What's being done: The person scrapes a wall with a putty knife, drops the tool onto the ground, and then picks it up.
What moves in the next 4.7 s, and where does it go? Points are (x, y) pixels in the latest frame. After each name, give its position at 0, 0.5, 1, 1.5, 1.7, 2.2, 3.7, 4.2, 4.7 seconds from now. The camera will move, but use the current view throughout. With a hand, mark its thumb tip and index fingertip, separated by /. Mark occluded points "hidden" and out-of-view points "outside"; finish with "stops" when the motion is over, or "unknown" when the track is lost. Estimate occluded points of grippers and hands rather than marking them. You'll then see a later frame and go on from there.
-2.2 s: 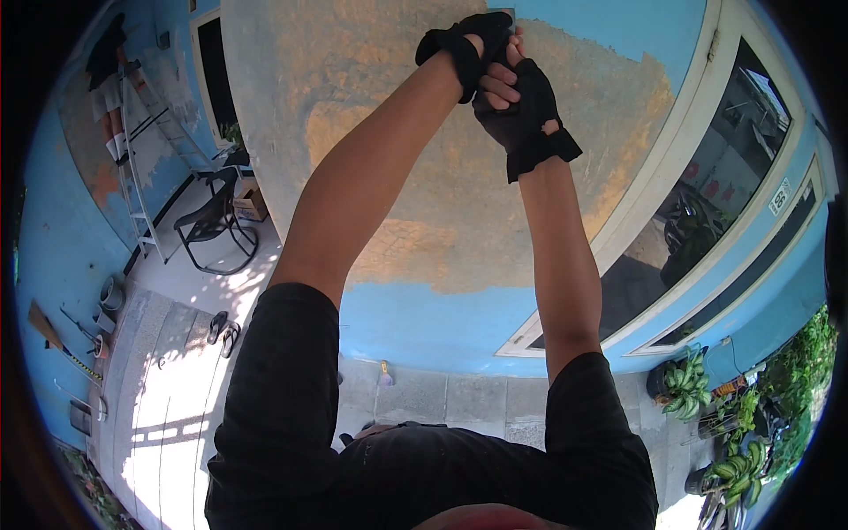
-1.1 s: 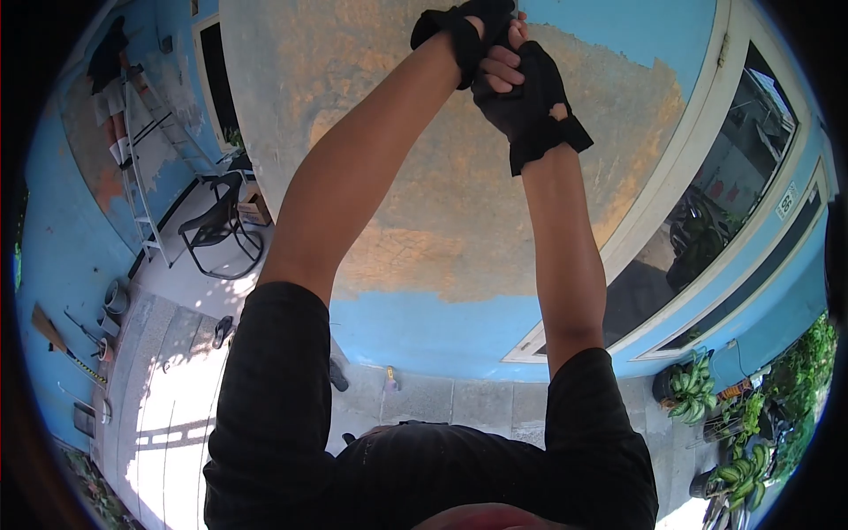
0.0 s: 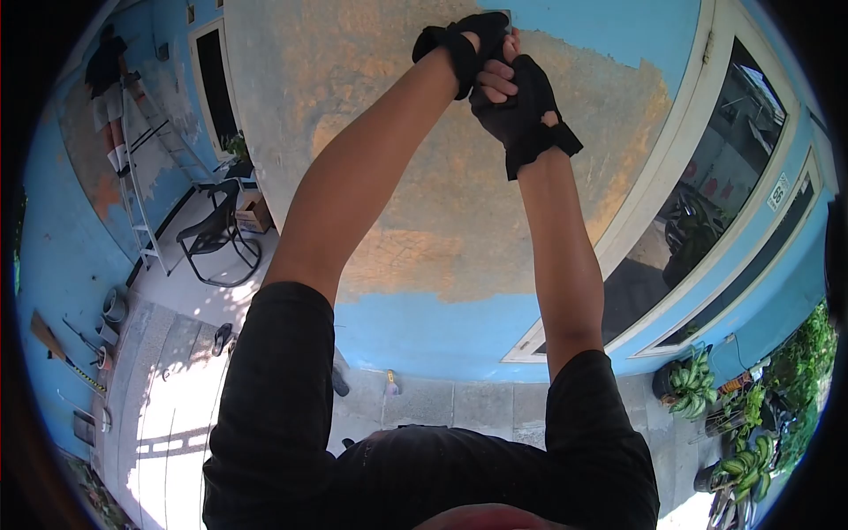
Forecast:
metal putty knife with dark handle: (501, 36) (502, 20) (501, 31) (501, 26) (504, 36) (507, 35) (507, 30) (506, 12) (487, 212)
left hand: (506, 16)/(514, 33) (508, 8)/(513, 27) (508, 12)/(515, 33) (504, 11)/(509, 28) (509, 9)/(518, 30) (513, 15)/(519, 37) (511, 16)/(516, 35) (512, 2)/(514, 20) (482, 195)/(492, 213)
right hand: (513, 40)/(515, 37) (511, 34)/(512, 29) (509, 41)/(510, 35) (512, 37)/(513, 32) (511, 38)/(511, 33) (513, 44)/(514, 37) (516, 45)/(515, 40) (514, 28)/(516, 27) (495, 228)/(486, 227)

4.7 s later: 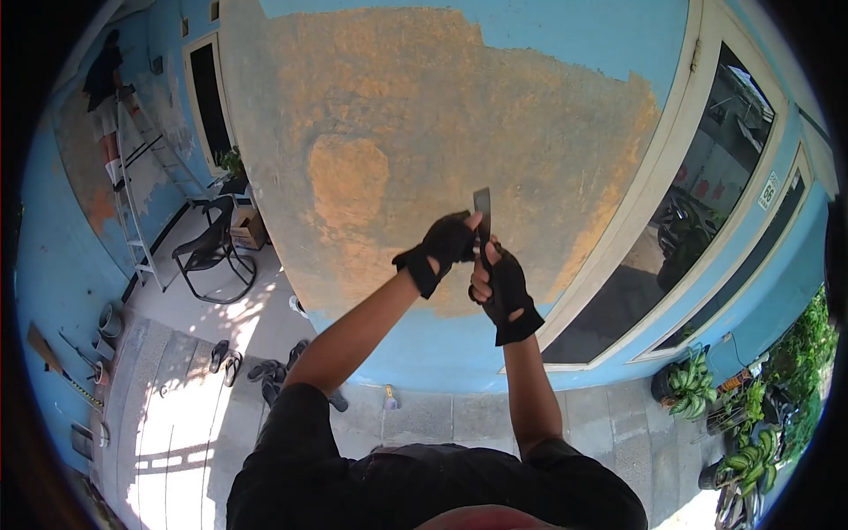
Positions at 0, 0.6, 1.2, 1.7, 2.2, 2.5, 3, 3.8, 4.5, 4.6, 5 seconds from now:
metal putty knife with dark handle: (482, 228) (490, 313) (493, 336) (488, 353) (485, 330) (512, 289) (496, 287) (481, 246) (490, 52) stops
left hand: (477, 211)/(487, 229) (454, 339)/(483, 343) (543, 364)/(605, 415) (411, 458)/(460, 425) (493, 356)/(497, 330) (419, 321)/(444, 313) (439, 330)/(478, 331) (471, 246)/(479, 233) (486, 32)/(506, 53) (488, 37)/(502, 64) (486, 26)/(498, 48)
right hand: (491, 245)/(482, 243) (476, 335)/(484, 317) (489, 356)/(493, 339) (484, 369)/(489, 353) (479, 360)/(486, 343) (498, 319)/(512, 295) (482, 304)/(481, 287) (481, 277)/(490, 245) (507, 70)/(508, 61) (507, 66)/(508, 55) (502, 60)/(504, 50)

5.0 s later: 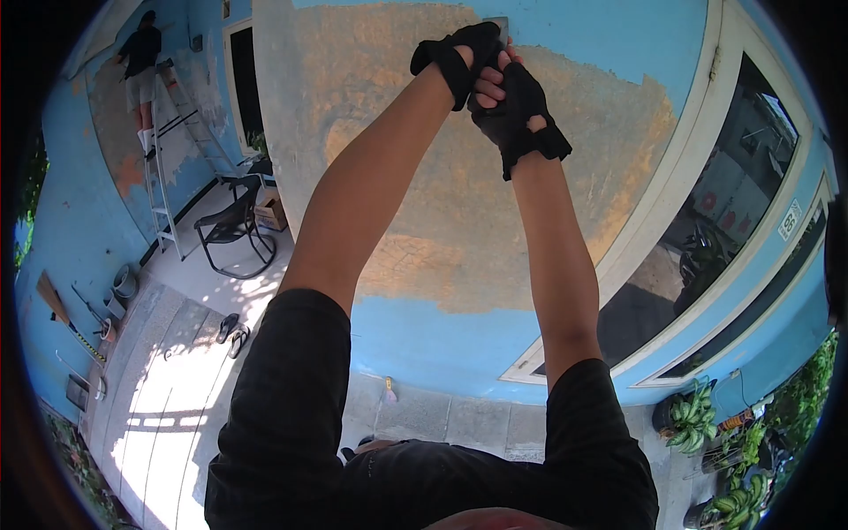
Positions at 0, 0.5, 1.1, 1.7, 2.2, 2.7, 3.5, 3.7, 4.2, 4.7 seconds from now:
right hand: (505, 54)/(506, 44) (506, 61)/(508, 57) (500, 49)/(501, 41) (495, 40)/(498, 34) (491, 47)/(492, 41) (494, 51)/(491, 43) (489, 45)/(493, 43) (489, 49)/(490, 43) (491, 39)/(496, 39) (490, 50)/(492, 48)

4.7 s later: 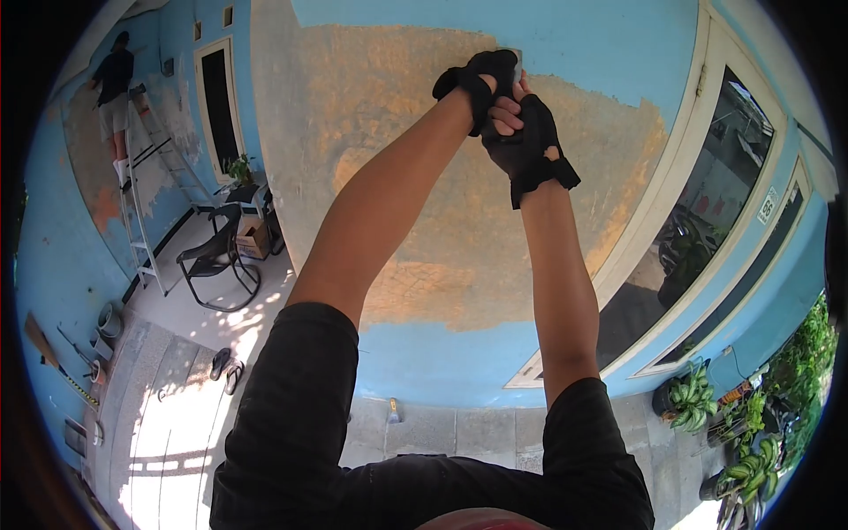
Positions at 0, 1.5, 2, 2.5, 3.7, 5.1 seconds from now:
metal putty knife with dark handle: (514, 73) (487, 327) (453, 332) (509, 327) (505, 91) (505, 77)
left hand: (518, 49)/(516, 67) (465, 361)/(463, 338) (442, 346)/(466, 355) (498, 343)/(518, 345) (508, 69)/(515, 92) (501, 54)/(503, 75)
right hand: (517, 82)/(520, 80) (471, 344)/(493, 329) (446, 360)/(458, 337) (503, 354)/(509, 334) (523, 107)/(527, 96) (512, 89)/(512, 81)

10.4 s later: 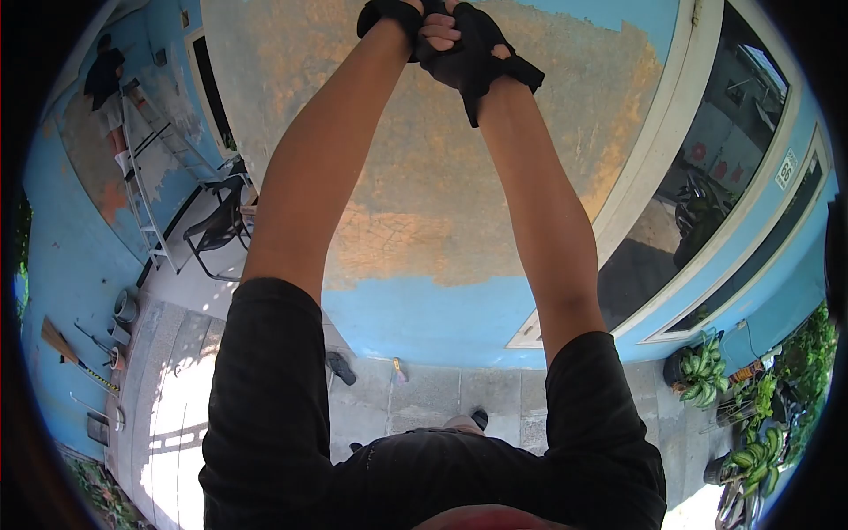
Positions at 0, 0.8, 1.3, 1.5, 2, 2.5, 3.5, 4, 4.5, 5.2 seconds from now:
metal putty knife with dark handle: (444, 5) outside (446, 2) hidden hidden hidden (447, 10) (448, 8) (448, 5) (466, 203)
left hand: outside/(445, 1) outside outside outside outside outside outside/(447, 3) outside outside (412, 208)/(424, 218)
right hand: (452, 4)/outside (444, 4)/(443, 12) (455, 6)/(450, 13) (449, 8)/(446, 13) (445, 3)/(442, 9) (451, 11)/(449, 13) (453, 13)/(450, 20) (451, 8)/(445, 13) (454, 12)/(449, 16) (461, 213)/(461, 216)

